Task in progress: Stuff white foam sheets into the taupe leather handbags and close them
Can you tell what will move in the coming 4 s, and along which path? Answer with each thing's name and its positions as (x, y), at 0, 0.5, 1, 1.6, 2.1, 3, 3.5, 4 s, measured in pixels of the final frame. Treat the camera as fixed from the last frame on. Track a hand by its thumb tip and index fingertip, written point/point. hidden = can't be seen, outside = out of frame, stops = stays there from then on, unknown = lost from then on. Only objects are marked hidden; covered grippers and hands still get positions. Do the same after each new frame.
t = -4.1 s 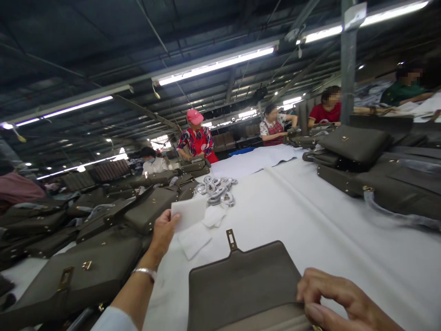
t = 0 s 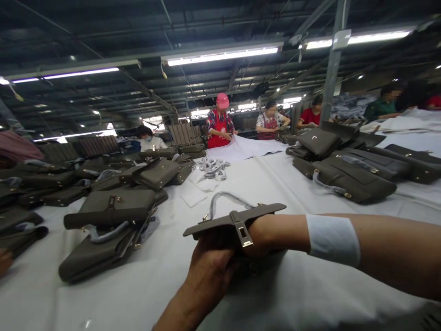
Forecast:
taupe leather handbag: (241, 248) (240, 243) (242, 246) (238, 243) (242, 246) (240, 250) (239, 253) (243, 258)
left hand: (233, 259)/(239, 249) (229, 258)/(230, 255) (231, 263)/(229, 262) (221, 264)/(218, 243) (218, 260)/(214, 251) unknown
right hand: (238, 251)/(238, 248) (267, 225)/(245, 234) unknown

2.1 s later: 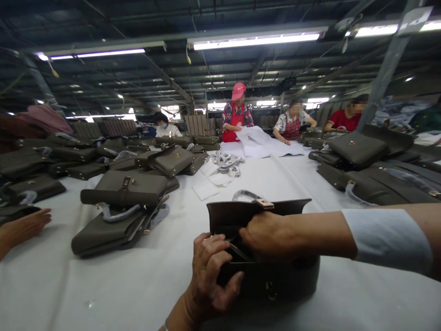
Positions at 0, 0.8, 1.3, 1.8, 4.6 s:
taupe leather handbag: (265, 260) (264, 266) (262, 269) (268, 277) (280, 278)

